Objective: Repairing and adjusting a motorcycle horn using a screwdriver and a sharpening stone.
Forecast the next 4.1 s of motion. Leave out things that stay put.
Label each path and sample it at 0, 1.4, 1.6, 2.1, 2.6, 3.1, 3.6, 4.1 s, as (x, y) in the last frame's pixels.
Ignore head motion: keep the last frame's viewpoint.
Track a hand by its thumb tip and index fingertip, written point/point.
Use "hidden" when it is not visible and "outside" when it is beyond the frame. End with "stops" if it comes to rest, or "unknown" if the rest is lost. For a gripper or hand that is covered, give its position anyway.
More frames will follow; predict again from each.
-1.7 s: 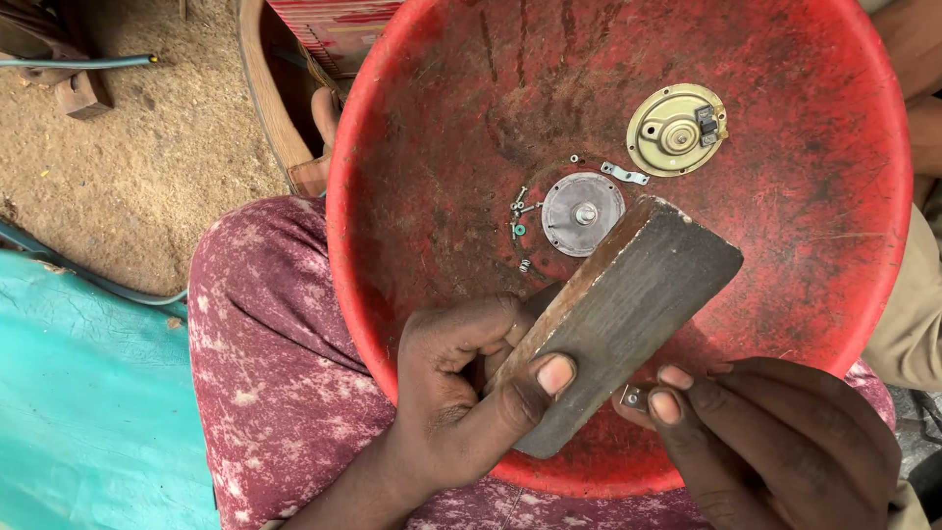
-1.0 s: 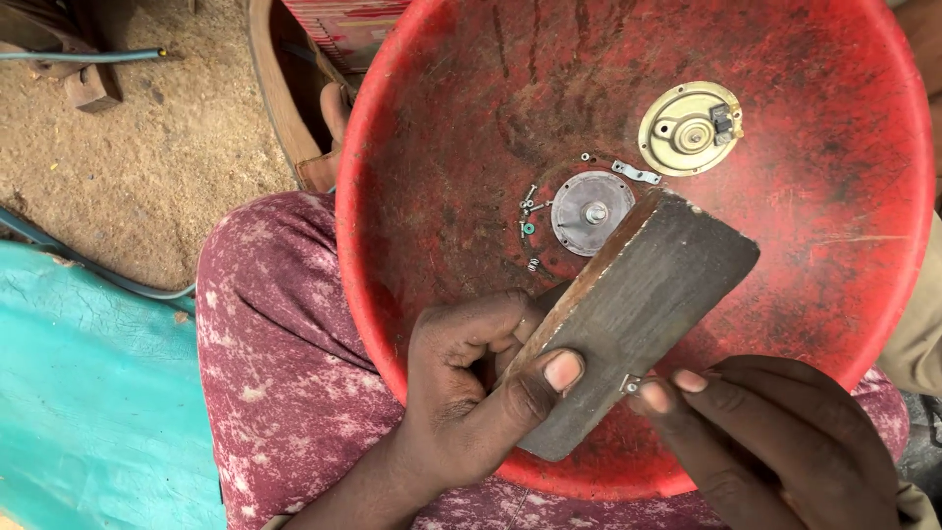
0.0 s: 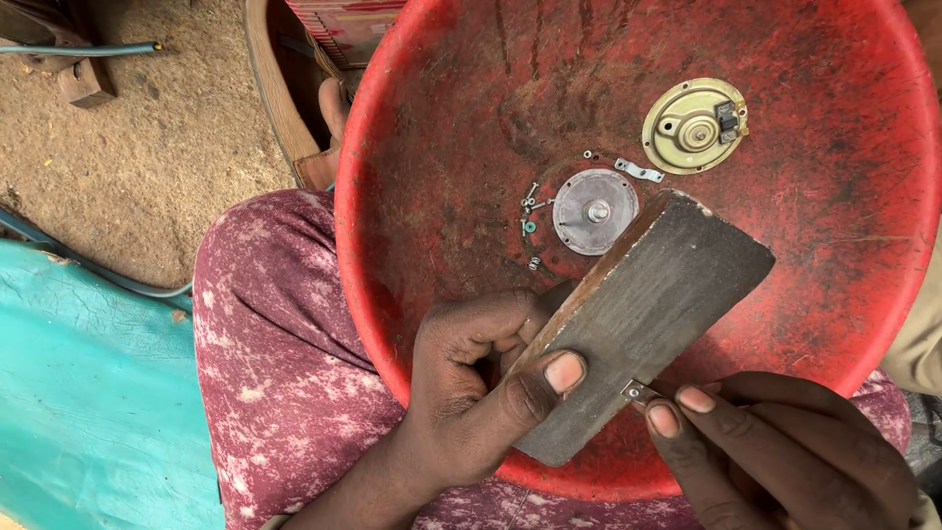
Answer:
gray rectangular sharpening stone: (637, 321) (612, 301) (620, 299) (626, 304) (615, 301) (610, 300) (604, 309) (616, 302)
left hand: (571, 367)/(552, 381) (565, 335)/(530, 367) (568, 332)/(543, 363) (575, 323)/(546, 357) (569, 326)/(530, 358) (564, 328)/(534, 361) (567, 330)/(532, 362) (560, 325)/(535, 358)
right hand: (685, 424)/(661, 415) (607, 393)/(611, 408) (627, 379)/(621, 390) (602, 401)/(611, 421) (609, 366)/(614, 390) (606, 381)/(619, 408) (607, 376)/(612, 409) (625, 348)/(631, 376)

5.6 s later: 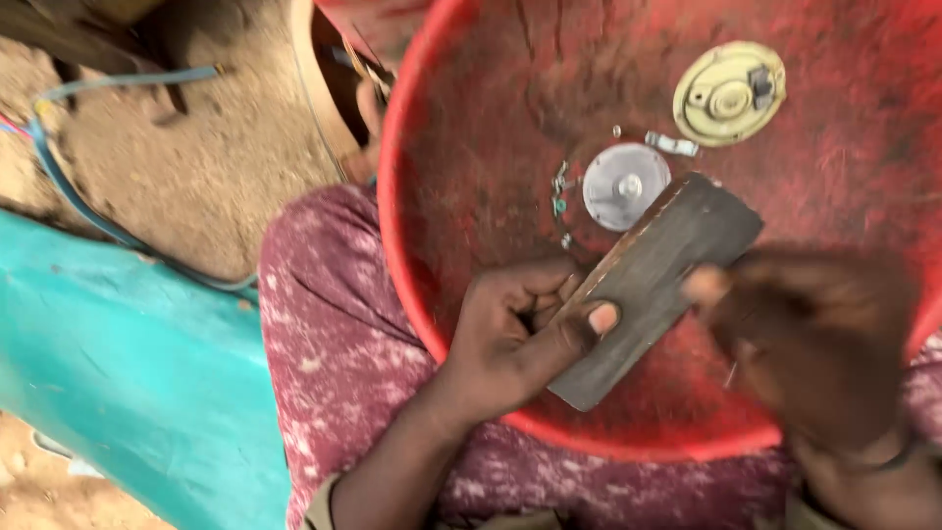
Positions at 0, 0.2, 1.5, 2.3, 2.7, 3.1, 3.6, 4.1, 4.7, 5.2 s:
gray rectangular sharpening stone: (651, 289) (637, 295) (648, 290) (659, 287) (645, 266) (626, 270) (631, 278) (631, 281) (620, 277) (618, 281)
left hand: (604, 319)/(559, 344) (594, 315)/(553, 342) (600, 324)/(583, 342) (598, 323)/(596, 336) (590, 303)/(598, 296) (560, 277)/(591, 295) (571, 275)/(580, 316) (575, 270)/(574, 315) (557, 269)/(574, 308) (556, 274)/(576, 317)
right hand: (686, 330)/(692, 352) (637, 363)/(639, 372) (688, 370)/(697, 351) (690, 386)/(697, 360) (643, 329)/(651, 332) (615, 345)/(625, 369) (628, 326)/(644, 356) (618, 334)/(627, 353) (605, 322)/(618, 343) (612, 336)/(632, 365)

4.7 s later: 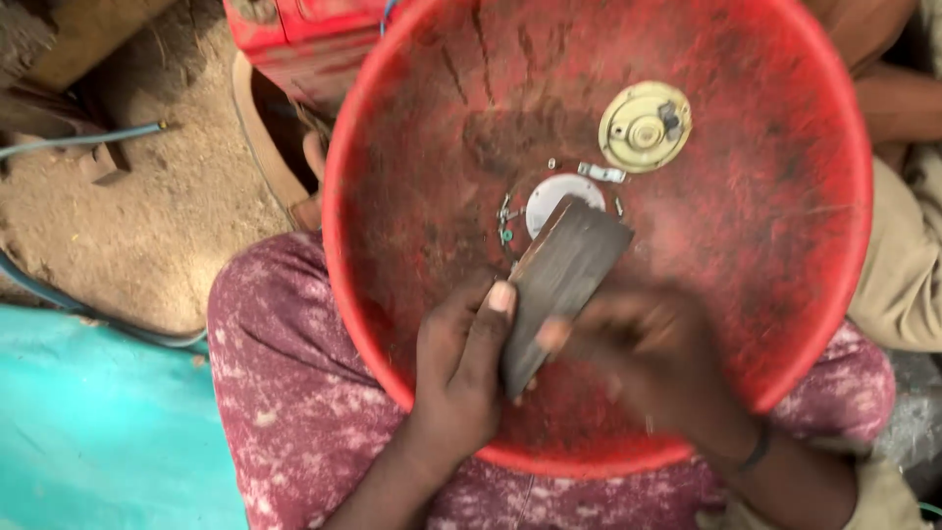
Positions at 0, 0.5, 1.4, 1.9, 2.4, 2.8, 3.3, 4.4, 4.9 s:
gray rectangular sharpening stone: (556, 290) (554, 294) (549, 294) (554, 285) (557, 300) (547, 302) (545, 291) (531, 293) (527, 291)
left hand: (496, 288)/(518, 323) (495, 293)/(519, 332) (491, 291)/(518, 331) (500, 293)/(521, 327) (492, 299)/(515, 338) (495, 301)/(520, 339) (483, 300)/(512, 336) (473, 299)/(506, 334) (472, 296)/(501, 333)
right hand: (551, 333)/(566, 353) (556, 346)/(578, 373) (546, 345)/(561, 368) (570, 306)/(589, 334) (569, 328)/(593, 360) (572, 326)/(581, 341) (584, 335)/(583, 343) (539, 348)/(547, 365) (560, 317)/(566, 331)

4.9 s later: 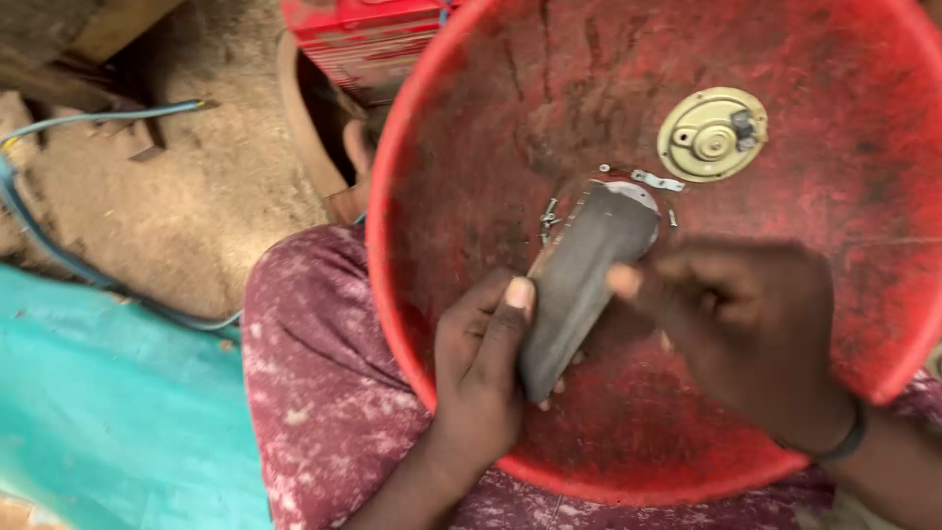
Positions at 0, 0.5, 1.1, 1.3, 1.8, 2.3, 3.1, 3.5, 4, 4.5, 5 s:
small metal contact strip: hidden (662, 293) (615, 301) (613, 302) (604, 303) (600, 304) (616, 312) (613, 313) (618, 317) (624, 327) (617, 322)
left hand: (522, 287)/(548, 327) (529, 283)/(561, 320) (575, 311)/(568, 310) (581, 315)/(565, 313) (584, 318)/(560, 319) (588, 325)/(567, 317) (595, 330)/(572, 322) (592, 328)/(568, 327) (604, 327)/(565, 334) (601, 331)/(568, 332) (600, 333)/(575, 321)
right hand: (609, 315)/(611, 330) (685, 298)/(690, 290) (661, 298)/(641, 280) (654, 302)/(643, 278) (627, 311)/(622, 293) (619, 331)/(604, 309) (632, 331)/(632, 305) (631, 326)/(644, 291) (647, 312)/(646, 288) (650, 342)/(653, 317) (641, 347)/(642, 317)

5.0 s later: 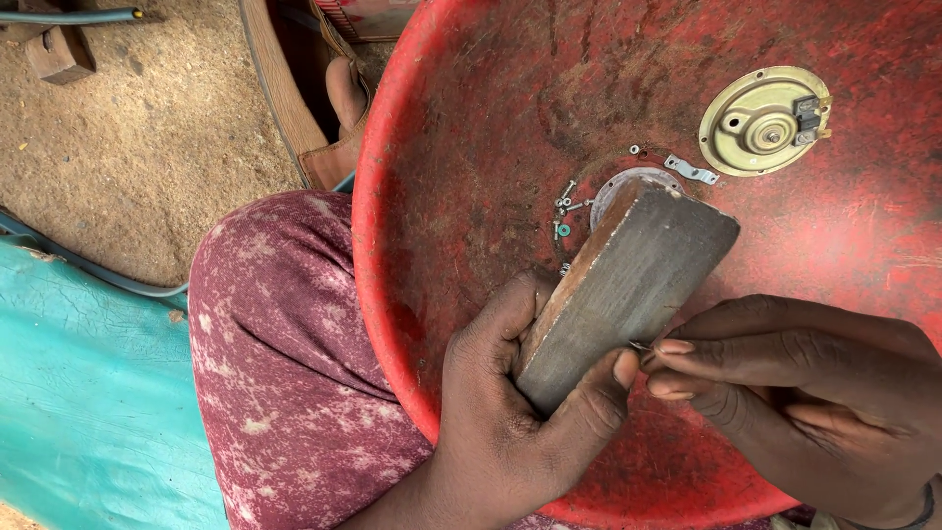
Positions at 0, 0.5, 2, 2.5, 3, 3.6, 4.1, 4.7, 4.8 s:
gray rectangular sharpening stone: (621, 297) (616, 292) (608, 287) (607, 291) (604, 291) (618, 302) (622, 294) (622, 324) (627, 293)
small metal contact strip: (642, 349) (632, 351) (632, 327) (628, 329) (623, 332) hidden hidden hidden hidden
left hand: (625, 364)/(592, 345) (617, 360)/(591, 339) (577, 314)/(584, 326) (560, 309)/(579, 332) (524, 292)/(567, 340) (543, 298)/(579, 346) (546, 295)/(580, 348) (552, 303)/(578, 353) (548, 303)/(573, 352)
right hand: (670, 380)/(675, 347) (650, 385)/(660, 351) (651, 339)/(654, 320) (650, 343)/(644, 339) (640, 347)/(639, 350) (653, 335)/(652, 334) (652, 338)/(654, 335) (637, 394)/(630, 377) (675, 351)/(664, 323)

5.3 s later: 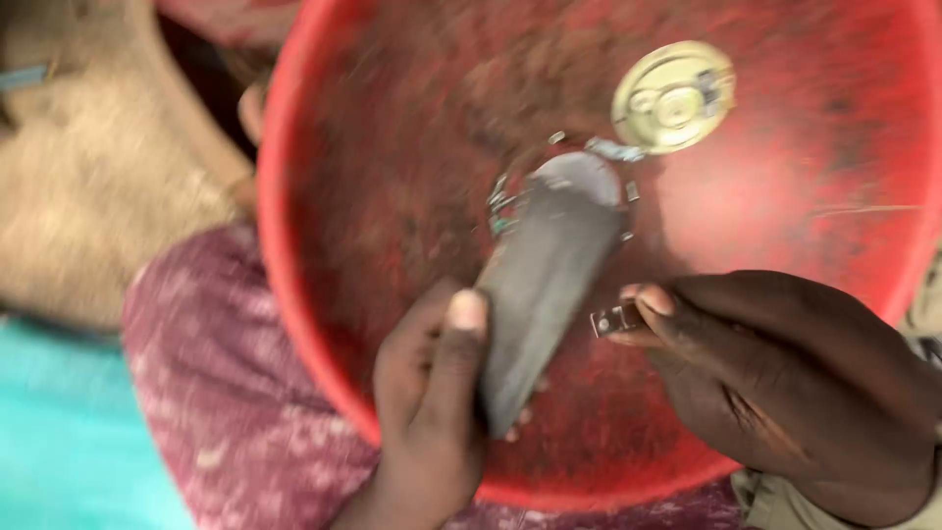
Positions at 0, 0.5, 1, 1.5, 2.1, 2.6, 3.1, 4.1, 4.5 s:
gray rectangular sharpening stone: (542, 299) (556, 318) (553, 315) (547, 311) (552, 294) (583, 296) (573, 305) (575, 335) (588, 395)
small metal contact strip: (615, 319) (586, 343) (586, 344) (614, 318) (664, 242) (699, 212) (680, 224) (652, 241) (672, 330)
left hand: (457, 310)/(505, 345) (476, 322)/(521, 356) (479, 326)/(520, 354) (488, 323)/(523, 349) (513, 331)/(533, 335) (536, 348)/(547, 289) (601, 377)/(539, 278) (562, 350)/(543, 291) (584, 396)/(549, 334)
right hand: (649, 319)/(658, 291) (623, 344)/(620, 325) (633, 391)/(617, 330) (635, 309)/(629, 302) (690, 229)/(684, 224) (735, 197)/(714, 210) (715, 210)/(689, 228) (702, 228)/(662, 227) (720, 328)/(667, 287)

